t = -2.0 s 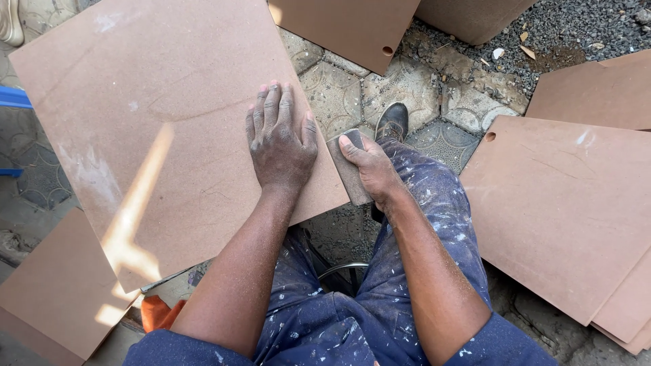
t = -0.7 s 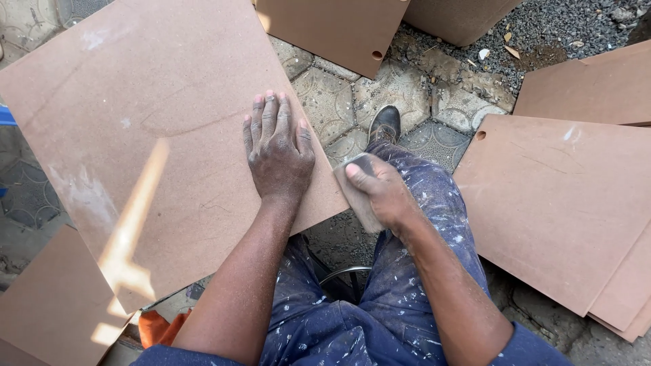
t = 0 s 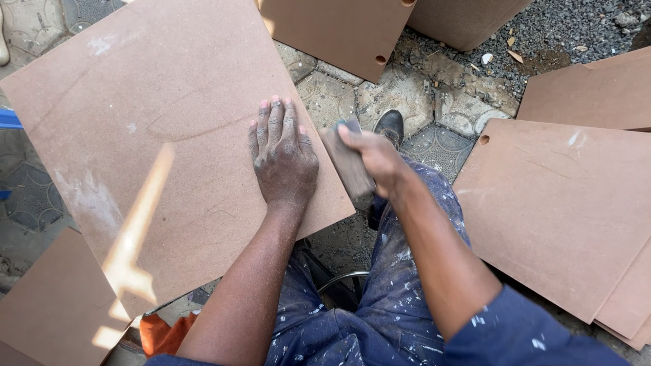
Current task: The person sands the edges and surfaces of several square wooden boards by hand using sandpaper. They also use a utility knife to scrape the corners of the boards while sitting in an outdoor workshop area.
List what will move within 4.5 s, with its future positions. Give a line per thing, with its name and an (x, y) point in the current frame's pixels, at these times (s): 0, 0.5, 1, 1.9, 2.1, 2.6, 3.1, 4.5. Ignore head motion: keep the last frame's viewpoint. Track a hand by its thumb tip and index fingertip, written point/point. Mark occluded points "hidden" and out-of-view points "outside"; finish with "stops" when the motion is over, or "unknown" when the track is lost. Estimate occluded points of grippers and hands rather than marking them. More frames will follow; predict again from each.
square brown board with hinge holes: (175, 142) (175, 147) (178, 148) (185, 147) (183, 143) (197, 147) (200, 145) (197, 175)
folded gray sandpaper with teal edge: (349, 163) (358, 189) (331, 145) (345, 197) (303, 100) (347, 146) (334, 94) (373, 234)
left hand: (300, 129)/(289, 101) (298, 130)/(286, 101) (301, 129)/(288, 102) (292, 109)/(267, 81) (292, 108)/(269, 81) (314, 131)/(308, 116) (316, 109)/(291, 76) (350, 222)/(320, 179)
right hand: (340, 130)/(336, 139) (341, 163)/(338, 171) (315, 114)/(300, 126) (342, 166)/(329, 158) (289, 93)/(294, 88) (348, 101)/(323, 99) (325, 57)/(329, 54) (375, 207)/(364, 179)

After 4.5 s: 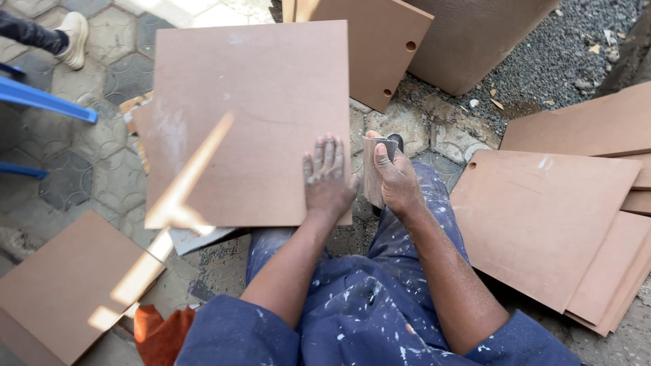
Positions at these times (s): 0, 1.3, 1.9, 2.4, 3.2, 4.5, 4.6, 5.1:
square brown board with hinge holes: (251, 124) (228, 150) (237, 136) (234, 138) (113, 78) (244, 128) (235, 140) (230, 133)
folded gray sandpaper with teal edge: (377, 171) (298, 207) (332, 190) (342, 185) (225, 73) (249, 206) (255, 209) (282, 174)
left hand: (358, 176)/(339, 142) (271, 240)/(256, 206) (309, 217)/(310, 185) (313, 204)/(314, 173) (134, 8)/(145, 8) (197, 177)/(194, 180) (188, 193)/(187, 190) (239, 206)/(245, 207)
right hand: (381, 144)/(374, 132) (303, 232)/(277, 200) (326, 227)/(308, 197) (349, 210)/(314, 182) (263, 111)/(199, 73) (259, 232)/(242, 204) (266, 232)/(247, 206) (296, 187)/(273, 171)

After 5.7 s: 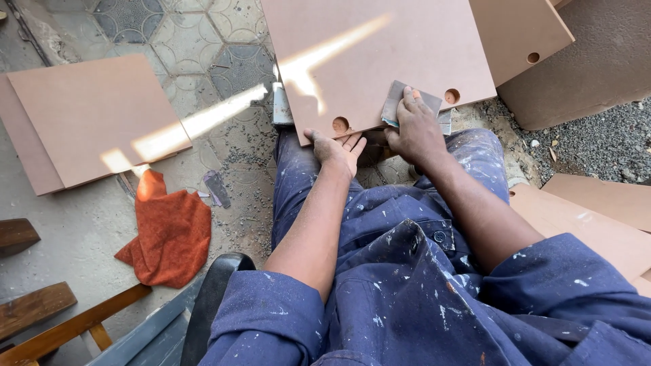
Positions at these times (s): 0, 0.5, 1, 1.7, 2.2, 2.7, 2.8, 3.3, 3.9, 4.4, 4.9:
square brown board with hinge holes: (378, 41) (375, 37) (374, 21) (377, 25) (381, 35) (385, 31) (386, 30) (373, 21) (377, 21) (379, 25) (381, 14)
folded gray sandpaper with teal edge: (410, 106) (394, 121) (453, 100) (421, 112) (423, 102) (387, 103) (364, 123) (346, 117) (358, 92) (387, 106) (418, 112)
left hand: (307, 128)/(332, 133) (349, 115)/(369, 125) (392, 100)/(387, 121) (388, 91)/(391, 114) (302, 96)/(303, 110) (308, 88)/(319, 108) (309, 91)/(321, 109) (275, 87)/(322, 111) (326, 92)/(332, 112) (334, 103)/(336, 116) (385, 115)/(320, 97)
right hand: (386, 132)/(400, 99) (375, 147)/(375, 113) (443, 119)/(441, 104) (390, 126)/(412, 95) (392, 117)/(417, 85) (356, 124)/(378, 88) (332, 150)/(345, 108) (328, 130)/(338, 95) (334, 106)/(351, 71) (367, 115)/(388, 87) (391, 136)/(418, 91)

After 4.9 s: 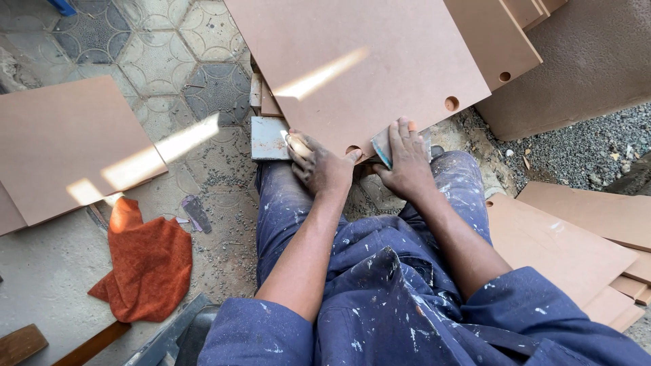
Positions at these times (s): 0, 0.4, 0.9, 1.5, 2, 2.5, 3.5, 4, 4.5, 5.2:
folded gray sandpaper with teal edge: (395, 144) (391, 147) (390, 146) (371, 147) (371, 144) (391, 141) (317, 126) (283, 163) (313, 156) (341, 178)
left hand: (362, 151)/(296, 135) (354, 148)/(292, 132) (354, 150)/(292, 133) (349, 130)/(300, 124) (348, 141)/(292, 132) (339, 141)/(298, 139) (332, 128)/(316, 129) (272, 168)/(268, 161) (311, 156)/(301, 142) (313, 145)/(312, 153)
right hand: (370, 169)/(394, 124) (381, 169)/(386, 130) (372, 161)/(381, 135) (363, 159)/(360, 152) (360, 162)/(358, 148) (402, 166)/(385, 134) (325, 144)/(325, 142) (336, 146)/(329, 132) (349, 145)/(343, 135) (334, 178)/(362, 162)

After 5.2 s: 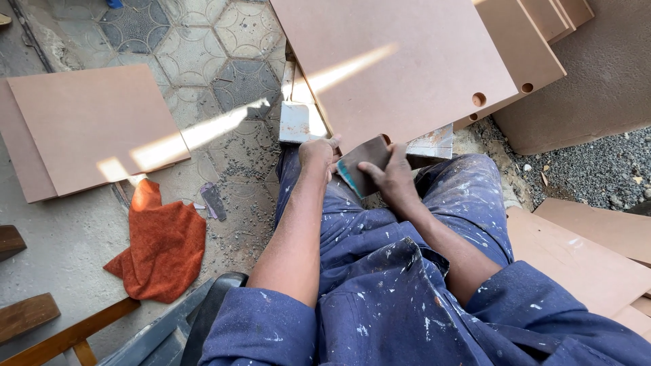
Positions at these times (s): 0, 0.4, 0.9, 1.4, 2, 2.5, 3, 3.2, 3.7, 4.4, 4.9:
square brown board with hinge holes: (390, 53) (389, 56) (389, 59) (386, 48) (389, 45) (400, 36) (466, 29) (498, 46) (574, 161) (594, 266) (608, 253)
folded gray sandpaper with teal edge: (364, 166) (382, 158) (376, 160) (376, 140) (360, 142) (378, 141) (458, 113) (502, 121) (583, 187) outside (628, 281)
left hand: (338, 135)/(335, 143) (343, 133)/(338, 141) (339, 134)/(335, 143) (373, 130)/(357, 137) (362, 137)/(354, 141) (382, 138)/(369, 127) (463, 112)/(450, 92) (505, 121)/(491, 103) (586, 187)/(562, 176) (612, 313)/(596, 277) (576, 291)/(581, 272)
right hand: (358, 164)/(386, 152) (375, 153)/(405, 149) (370, 157)/(401, 150) (382, 138)/(389, 141) (371, 141)/(368, 148) (387, 142)/(385, 135) (472, 119)/(470, 111) (560, 152)/(643, 123) (593, 204)/(591, 197) (637, 269)/(639, 275) (605, 272)/(604, 286)

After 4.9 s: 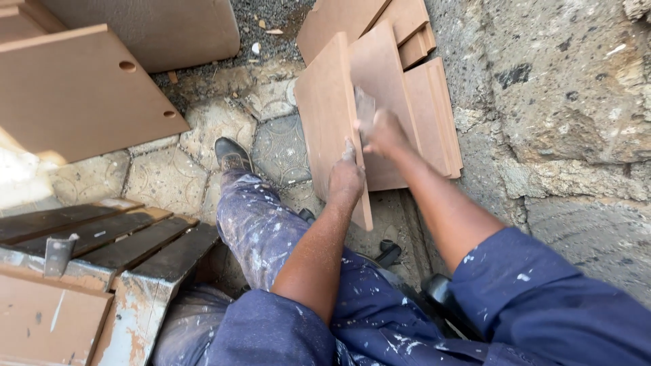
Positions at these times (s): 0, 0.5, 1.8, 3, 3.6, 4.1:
square brown board with hinge holes: (331, 122) (339, 110) (330, 133) stops
folded gray sandpaper with teal edge: (365, 112) (385, 121) (153, 327) outside outside outside
left hand: (363, 166)/(348, 140) (390, 186)/(389, 173) (127, 342)/(141, 317) outside outside outside
right hand: (349, 135)/(366, 133) (382, 135)/(385, 127) (161, 334)/(156, 338) outside outside outside

